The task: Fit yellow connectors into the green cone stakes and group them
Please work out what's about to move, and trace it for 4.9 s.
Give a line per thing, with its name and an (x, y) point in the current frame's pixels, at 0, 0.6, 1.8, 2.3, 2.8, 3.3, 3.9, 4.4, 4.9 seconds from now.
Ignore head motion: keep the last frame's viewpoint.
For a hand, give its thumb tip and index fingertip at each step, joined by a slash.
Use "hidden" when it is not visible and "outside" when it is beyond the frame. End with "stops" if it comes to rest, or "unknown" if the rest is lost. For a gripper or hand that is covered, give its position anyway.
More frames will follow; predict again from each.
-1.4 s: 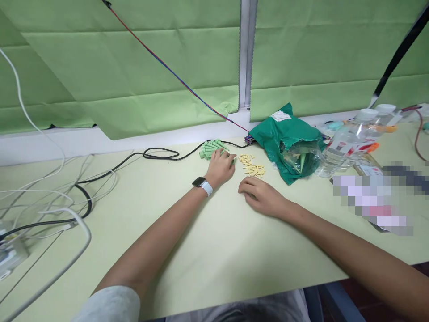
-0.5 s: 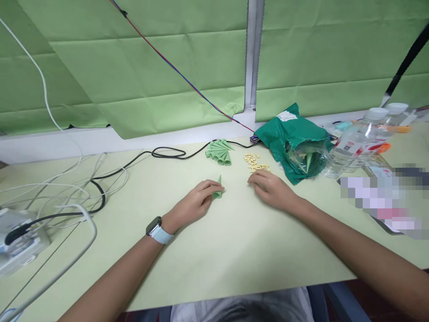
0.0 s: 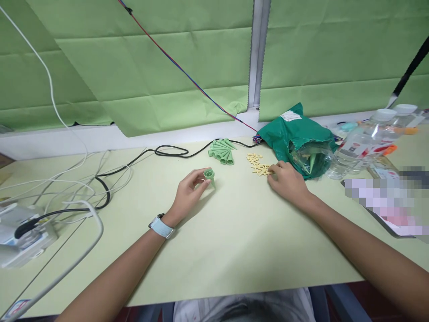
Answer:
green cone stake: (210, 176) (213, 189) (229, 201) (227, 205) (224, 213) (221, 215) (221, 215) (223, 218) (224, 221)
yellow plastic connector: hidden (266, 173) (234, 200) (234, 199) (232, 202) (230, 204) (231, 206) (232, 210) (232, 212)
left hand: (210, 181)/(212, 171) (209, 184)/(208, 181) (225, 197)/(227, 191) (227, 198)/(228, 188) (229, 202)/(222, 200) (228, 201)/(219, 202) (231, 202)/(220, 201) (234, 208)/(217, 203) (237, 208)/(219, 204)
right hand: (271, 174)/(269, 173) (268, 177)/(266, 176) (232, 202)/(234, 200) (235, 201)/(235, 199) (233, 203)/(233, 202) (232, 206)/(233, 205) (232, 209)/(232, 207) (233, 213)/(234, 210) (233, 216)/(233, 216)

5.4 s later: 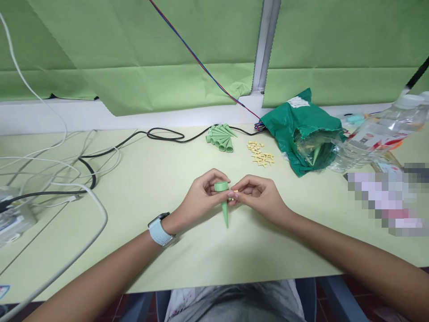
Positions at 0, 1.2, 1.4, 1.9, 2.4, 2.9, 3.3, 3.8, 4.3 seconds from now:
green cone stake: (224, 202) (219, 189) (219, 191) (220, 196) (220, 197) (219, 197) (220, 198) stops
yellow plastic connector: (234, 194) (225, 181) (225, 182) (227, 186) (227, 187) (226, 188) (227, 188) (228, 192) (228, 192)
left hand: (235, 195)/(227, 187) (225, 183)/(224, 176) (227, 184)/(224, 177) (229, 188)/(223, 179) (229, 189)/(223, 180) (229, 190)/(223, 180) (229, 190)/(222, 181) (231, 192)/(225, 184) (231, 192)/(225, 184)
right hand: (232, 196)/(233, 194) (264, 144)/(263, 144) (252, 155)/(251, 154) (240, 188)/(235, 187) (241, 188)/(236, 187) (239, 188)/(233, 186) (237, 190)/(234, 187) (234, 192)/(233, 192) (237, 192)/(232, 191)

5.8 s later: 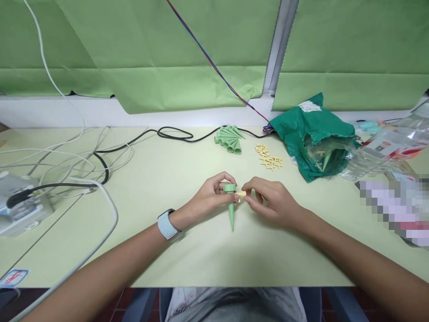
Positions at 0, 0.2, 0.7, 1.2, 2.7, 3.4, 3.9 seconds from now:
green cone stake: (231, 206) (232, 206) (236, 205) (238, 206) (238, 207) (244, 194) (240, 198)
yellow plastic connector: (239, 195) (240, 197) (240, 198) (241, 199) (240, 197) (244, 187) (243, 194)
left hand: (242, 197)/(237, 189) (243, 198)/(235, 188) (244, 198)/(237, 189) (245, 198)/(238, 189) (245, 197)/(237, 190) (242, 191)/(240, 178) (239, 192)/(241, 183)
right hand: (248, 198)/(246, 199) (247, 196)/(250, 204) (245, 194)/(253, 207) (245, 196)/(250, 205) (245, 196)/(249, 204) (249, 182)/(251, 194) (247, 189)/(247, 197)

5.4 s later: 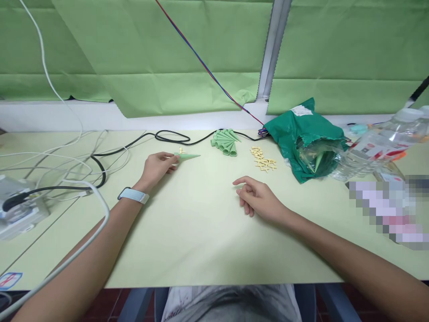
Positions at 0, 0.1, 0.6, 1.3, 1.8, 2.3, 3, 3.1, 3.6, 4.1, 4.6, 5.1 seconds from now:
green cone stake: hidden hidden hidden (231, 161) (220, 178) (206, 182) (214, 184) (216, 185) (222, 193) (227, 194) (228, 202) (230, 205)
yellow plastic connector: hidden hidden hidden hidden hidden hidden (253, 177) (246, 182) (230, 187) (232, 186) (234, 192) (234, 196)
left hand: (182, 157)/(178, 158) (181, 157)/(177, 161) (181, 158)/(174, 155) (202, 173)/(203, 159) (223, 183)/(228, 168) (207, 167)/(218, 162) (215, 176)/(221, 167) (216, 177)/(222, 167) (221, 184)/(229, 173) (224, 187)/(229, 177) (226, 194)/(230, 183) (229, 197)/(232, 186)
right hand: (238, 190)/(233, 187) (238, 190)/(234, 188) (240, 172)/(238, 164) (234, 165)/(233, 162) (240, 176)/(238, 176) (272, 170)/(269, 172) (258, 178)/(259, 177) (249, 183)/(250, 182) (233, 190)/(235, 191) (236, 188)/(238, 191) (237, 193)/(238, 193) (235, 198)/(237, 197)

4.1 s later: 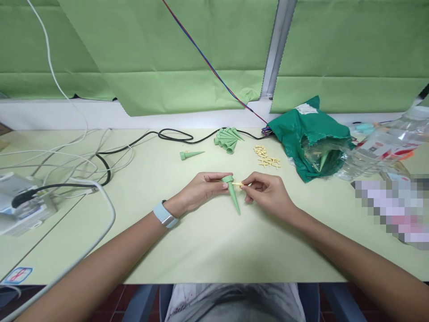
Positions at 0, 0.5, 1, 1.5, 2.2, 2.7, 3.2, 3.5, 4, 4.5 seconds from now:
green cone stake: (232, 192) (233, 200) (234, 202) (235, 203) (224, 189) (223, 189) (223, 188) (223, 188) (225, 191) (224, 192)
yellow plastic connector: (237, 184) (239, 190) (239, 194) (239, 194) (230, 182) (229, 181) (229, 181) (229, 181) (231, 184) (230, 185)
left hand: (229, 185)/(234, 175) (231, 192)/(235, 181) (234, 194)/(237, 184) (235, 195)/(236, 185) (228, 182)/(228, 174) (228, 182)/(227, 173) (227, 182)/(227, 173) (228, 181)/(228, 173) (228, 185)/(230, 175) (228, 185)/(231, 177)
right hand: (241, 186)/(243, 189) (242, 191)/(243, 191) (240, 196)/(242, 195) (239, 197)/(241, 197) (260, 167)/(257, 167) (269, 155)/(268, 157) (269, 156)/(267, 157) (269, 155)/(268, 155) (245, 189)/(243, 186) (244, 186)/(243, 184)

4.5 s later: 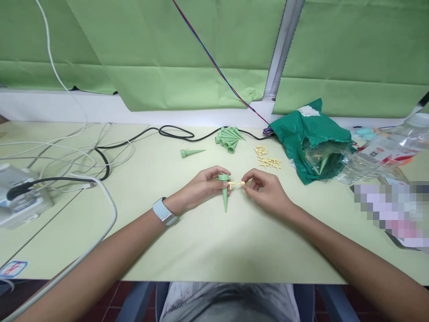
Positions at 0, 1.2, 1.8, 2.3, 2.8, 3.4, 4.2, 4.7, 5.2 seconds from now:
green cone stake: (225, 191) (226, 192) (229, 195) (229, 198) stops
left hand: (229, 185)/(231, 176) (239, 189)/(237, 177) (240, 192)/(241, 181) (239, 194)/(243, 184) (237, 197)/(241, 189) (239, 195)/(244, 184) (238, 197)/(245, 186) (239, 196)/(245, 182) (239, 196)/(246, 181)
right hand: (245, 186)/(243, 184) (238, 186)/(237, 187) (242, 186)/(246, 197) (243, 189)/(245, 196) (240, 192)/(243, 196) (240, 193)/(240, 198) (239, 193)/(238, 193) (240, 193)/(240, 198) (239, 193)/(240, 197)

